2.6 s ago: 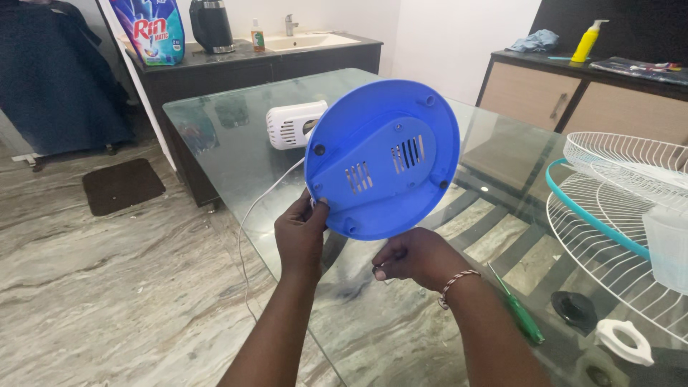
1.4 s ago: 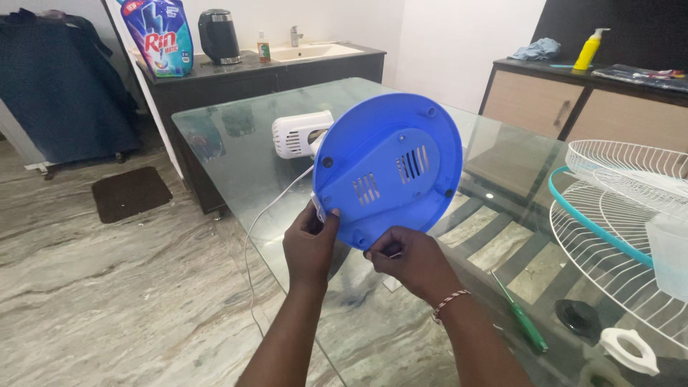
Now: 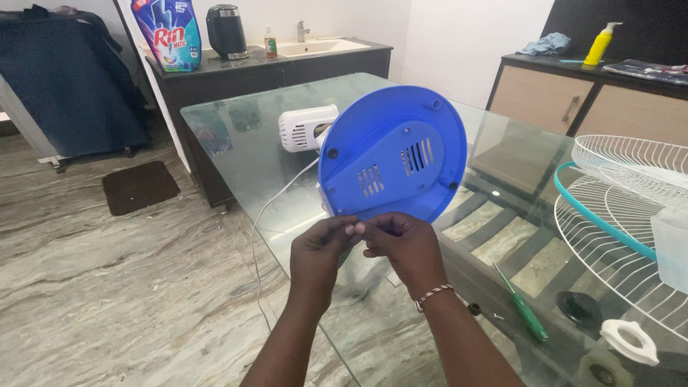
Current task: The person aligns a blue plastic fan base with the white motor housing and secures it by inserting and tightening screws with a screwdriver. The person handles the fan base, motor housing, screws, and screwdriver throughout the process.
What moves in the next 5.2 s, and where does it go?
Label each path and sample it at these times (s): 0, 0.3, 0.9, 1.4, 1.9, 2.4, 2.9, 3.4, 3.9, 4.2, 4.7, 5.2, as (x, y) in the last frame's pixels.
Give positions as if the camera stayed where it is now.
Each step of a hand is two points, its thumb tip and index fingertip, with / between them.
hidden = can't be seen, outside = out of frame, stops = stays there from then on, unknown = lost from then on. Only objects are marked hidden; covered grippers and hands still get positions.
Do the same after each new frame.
left hand: (353, 229)/(356, 221) (356, 230)/(361, 223) (335, 209)/(305, 200) (341, 209)/(328, 184) (341, 199)/(331, 183) (341, 194)/(327, 186) (343, 195)/(333, 171) (338, 195)/(331, 173) (337, 195)/(327, 173) stops
right hand: (360, 227)/(363, 227) (359, 231)/(368, 228) (363, 219)/(370, 217) (342, 226)/(354, 215) (344, 223)/(357, 213) (344, 223)/(356, 212) (344, 223)/(356, 214) (341, 223)/(354, 213) (344, 202)/(346, 200) (340, 190)/(340, 191) (334, 194)/(335, 190) (333, 196)/(337, 184)

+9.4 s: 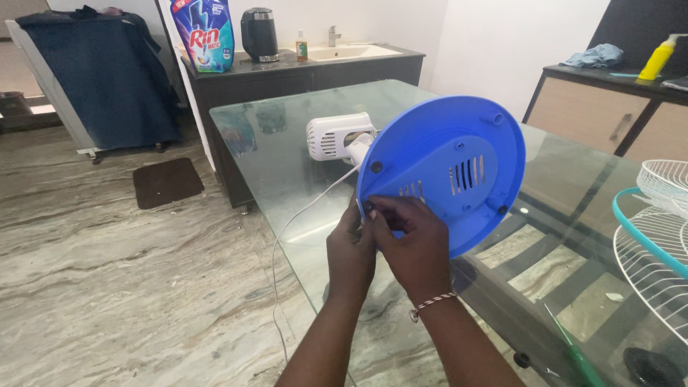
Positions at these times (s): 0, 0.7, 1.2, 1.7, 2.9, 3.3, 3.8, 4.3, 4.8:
blue fan base with white motor housing: (441, 176) (443, 176) (440, 177) (441, 176) (440, 175) (438, 175) (430, 180) (425, 176) (427, 174)
green screwdriver: (575, 353) (575, 353) (575, 353) (575, 353) (575, 353) (575, 353) (562, 342) (551, 332) (449, 241)
left hand: (375, 210)/(365, 186) (375, 210)/(364, 187) (373, 209)/(363, 187) (372, 210)/(364, 185) (365, 211)/(361, 192) (363, 208)/(358, 189) (362, 206)/(360, 192) stops
right hand: (374, 214)/(374, 197) (370, 210)/(374, 205) (372, 215)/(375, 202) (369, 210)/(371, 201) (377, 212)/(375, 197) (371, 217)/(368, 195) (475, 274)/(483, 266) (571, 337)/(574, 332) (439, 233)/(458, 221)

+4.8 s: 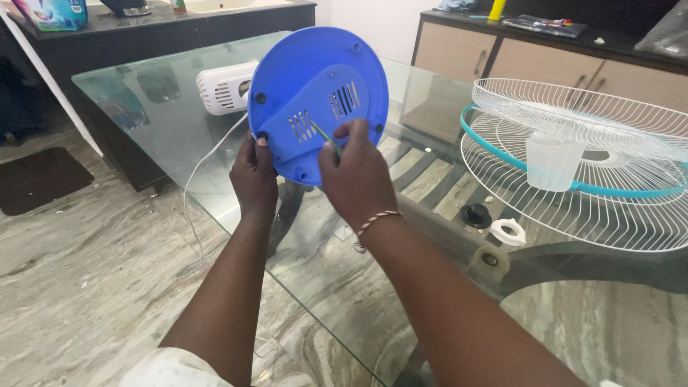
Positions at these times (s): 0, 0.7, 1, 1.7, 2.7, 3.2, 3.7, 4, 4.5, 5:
green screwdriver: (328, 140) (298, 151) (298, 151) (297, 150) (299, 153) (298, 149) (293, 141) (291, 141) (277, 134) (269, 135)
right hand: (330, 148)/(344, 137) (295, 163)/(301, 148) (295, 171)/(298, 152) (296, 166)/(295, 154) (303, 162)/(298, 154) (303, 157)/(299, 156) (297, 146)/(295, 156) (286, 146)/(289, 161) (273, 158)/(279, 147) (274, 155)/(288, 172)

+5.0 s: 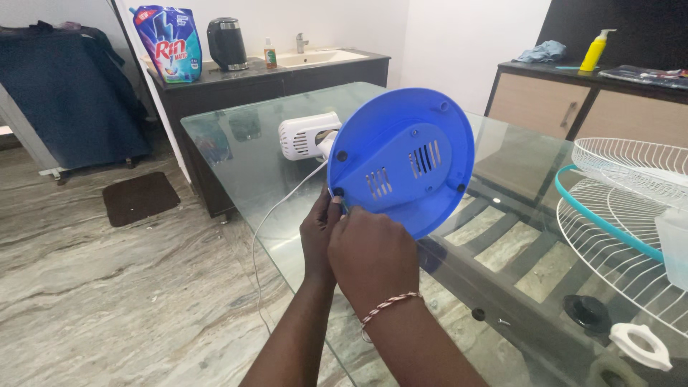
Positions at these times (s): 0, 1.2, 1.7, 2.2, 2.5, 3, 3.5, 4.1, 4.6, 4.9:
right hand: (343, 217)/(355, 235) (353, 212)/(362, 214) (352, 199)/(364, 214) (350, 202)/(360, 209) (349, 200)/(358, 202) (353, 203)/(369, 210) (355, 204)/(369, 217) (354, 203)/(363, 208) stops

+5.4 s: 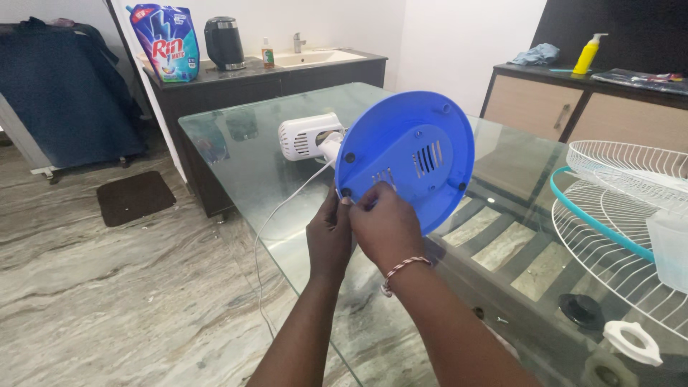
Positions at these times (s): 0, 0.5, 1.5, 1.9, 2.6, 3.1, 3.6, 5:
left hand: (347, 197)/(338, 177) (347, 198)/(338, 179) (346, 197)/(336, 177) (348, 197)/(339, 178) (348, 198)/(339, 178) (346, 198)/(336, 178) (347, 198)/(337, 177) (358, 207)/(337, 177)
right hand: (354, 201)/(367, 206) (357, 198)/(354, 203) (360, 200)/(356, 206) (351, 199)/(362, 200) (360, 199)/(358, 201) (370, 202)/(371, 199) (363, 211)/(361, 206) (361, 208)/(369, 203)

